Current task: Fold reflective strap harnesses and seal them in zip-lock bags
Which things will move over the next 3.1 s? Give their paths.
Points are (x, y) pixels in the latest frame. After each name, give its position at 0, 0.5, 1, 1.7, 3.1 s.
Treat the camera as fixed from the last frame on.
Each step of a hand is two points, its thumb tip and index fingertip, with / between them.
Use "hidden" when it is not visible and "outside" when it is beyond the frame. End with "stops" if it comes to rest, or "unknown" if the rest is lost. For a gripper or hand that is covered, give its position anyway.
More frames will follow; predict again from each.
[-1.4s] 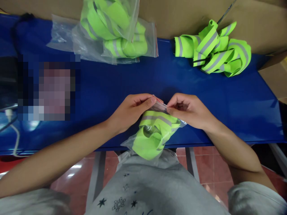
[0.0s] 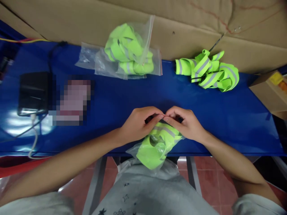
zip-lock bag with folded neon harness: (157, 142) (155, 134) (162, 97) (163, 89) (163, 93)
left hand: (164, 116)/(164, 119) (155, 100)/(159, 107) (139, 91)/(143, 79) (107, 59)/(109, 61) (159, 112)/(163, 102)
right hand: (163, 118)/(165, 119) (168, 109)/(176, 118) (184, 91)/(182, 98) (181, 93)/(180, 98) (196, 79)/(199, 55)

